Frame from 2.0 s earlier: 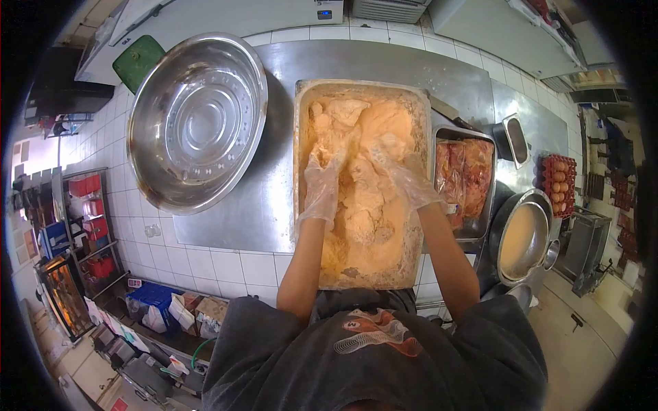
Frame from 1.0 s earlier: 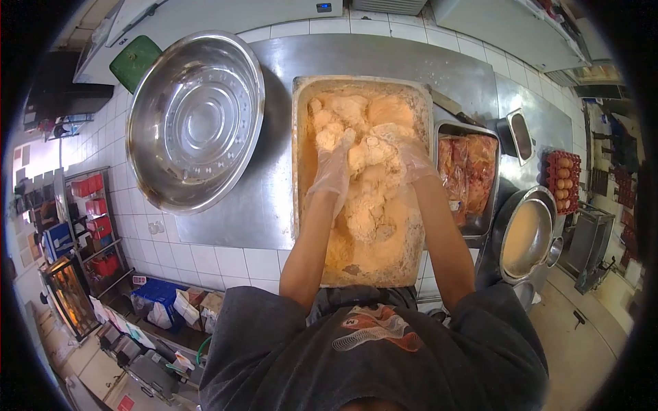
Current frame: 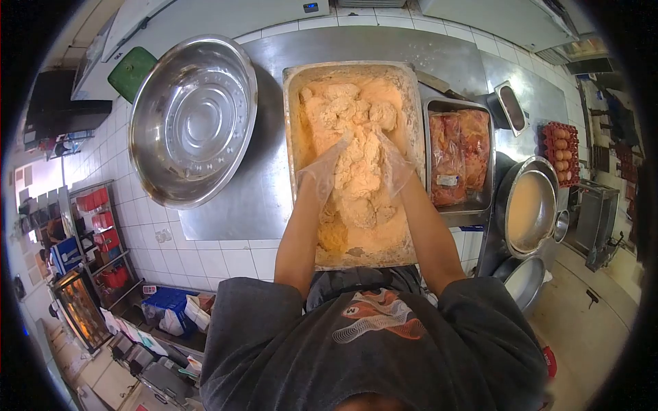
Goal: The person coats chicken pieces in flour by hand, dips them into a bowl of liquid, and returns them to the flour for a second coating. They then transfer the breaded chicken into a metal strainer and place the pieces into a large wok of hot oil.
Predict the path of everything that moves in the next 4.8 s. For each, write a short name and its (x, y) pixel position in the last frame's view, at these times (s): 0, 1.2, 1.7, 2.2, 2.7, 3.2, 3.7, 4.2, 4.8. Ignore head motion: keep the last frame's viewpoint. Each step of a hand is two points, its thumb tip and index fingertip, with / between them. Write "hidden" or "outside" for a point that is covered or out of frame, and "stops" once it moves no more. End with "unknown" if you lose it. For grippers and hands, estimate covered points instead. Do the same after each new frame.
flour-coated chicken pieces: (359, 159) (359, 176) (359, 167) (353, 168) (352, 156) (353, 137) stops
left hand: (352, 135)/(343, 144) (353, 194)/(361, 193) (345, 199)/(331, 190) (359, 234)/(347, 224) (336, 164)/(323, 166) (321, 88)/(309, 103) (332, 94)/(331, 103) (336, 135)/(313, 131) (327, 112)/(336, 112)
right hand: (373, 124)/(389, 101) (383, 182)/(371, 186) (394, 195)/(391, 191) (366, 218)/(362, 219) (372, 183)/(371, 182) (354, 83)/(366, 85) (353, 88)/(353, 96) (365, 86)/(376, 89) (370, 92)/(360, 104)

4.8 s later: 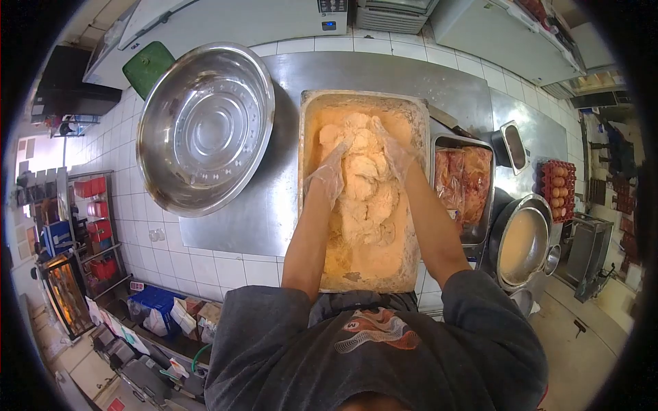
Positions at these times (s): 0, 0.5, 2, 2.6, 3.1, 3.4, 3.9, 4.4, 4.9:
flour-coated chicken pieces: (363, 170) (366, 176) (359, 193) (367, 198) (358, 197) (360, 195) (364, 197) (365, 197) (369, 190)
left hand: (340, 140)/(348, 140) (345, 147)/(327, 151) (367, 248)/(350, 235) (358, 219)/(367, 214) (371, 228)/(366, 237) (329, 225)/(333, 240) (339, 196)/(341, 196) (351, 210)/(325, 201) (332, 210)/(334, 215)
right hand: (383, 124)/(371, 134) (395, 131)/(394, 137) (380, 141)/(389, 140) (378, 161)/(377, 162) (373, 185)/(394, 187) (353, 143)/(371, 149) (357, 166)/(351, 168) (357, 168)/(372, 158) (364, 146)/(378, 142)

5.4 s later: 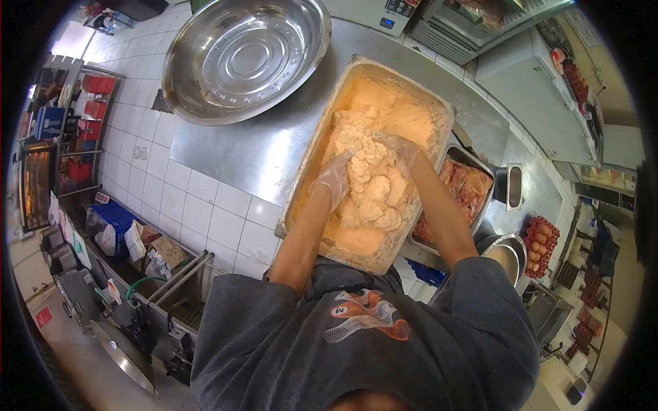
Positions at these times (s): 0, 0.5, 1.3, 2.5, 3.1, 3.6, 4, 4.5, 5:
flour-coated chicken pieces: (368, 173) (373, 163) (383, 180) (374, 156) stops
left hand: (347, 150)/(353, 152) (368, 178)/(351, 161) (382, 160)/(374, 151) (341, 164)/(342, 167) (350, 186)/(354, 188) (367, 189)/(373, 190) (377, 190)/(380, 194) (393, 233)/(396, 227) (393, 207)/(389, 195)
right hand: (372, 134)/(369, 135) (396, 142)/(395, 136) (385, 184)/(372, 170) (412, 194)/(382, 174) (391, 218)/(375, 189) (394, 231)/(385, 203) (392, 233)/(381, 208) (391, 237)/(379, 223) (407, 255)/(397, 230)

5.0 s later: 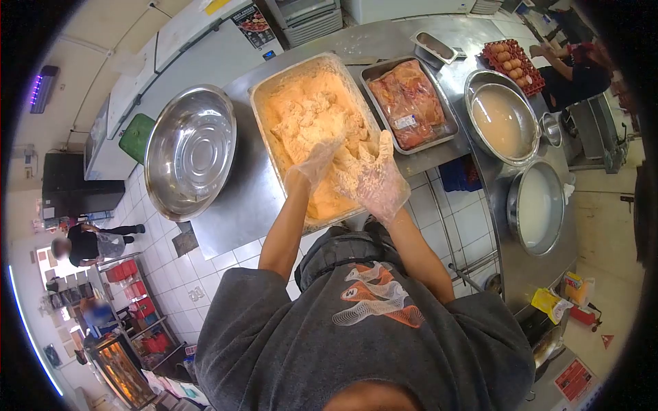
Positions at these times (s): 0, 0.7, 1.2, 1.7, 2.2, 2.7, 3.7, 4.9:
left hand: (345, 134)/(342, 133) (345, 130)/(339, 135) (352, 153)/(340, 135) (359, 162)/(361, 154) (397, 341)/(422, 314) (342, 364)/(370, 334) (373, 332)/(385, 305) (314, 314)/(317, 292)
right hand: (386, 151)/(360, 143) (392, 170)/(370, 159) (405, 211)/(390, 209) (421, 268)/(422, 265) (302, 373)/(325, 375) outside outside outside

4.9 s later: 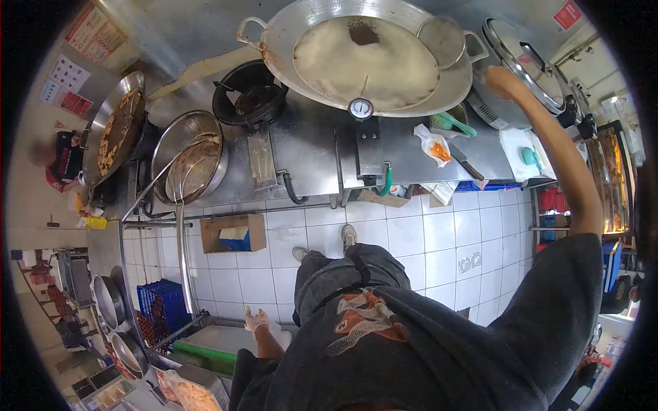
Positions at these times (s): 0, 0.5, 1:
round fine-mesh skimmer: (445, 44) (390, 58) (354, 23)
left hand: (243, 307)/(244, 316) (258, 318)/(261, 327) (256, 314)/(254, 324)
right hand: (487, 81)/(487, 83) (406, 55)/(412, 60) (404, 48)/(400, 53)

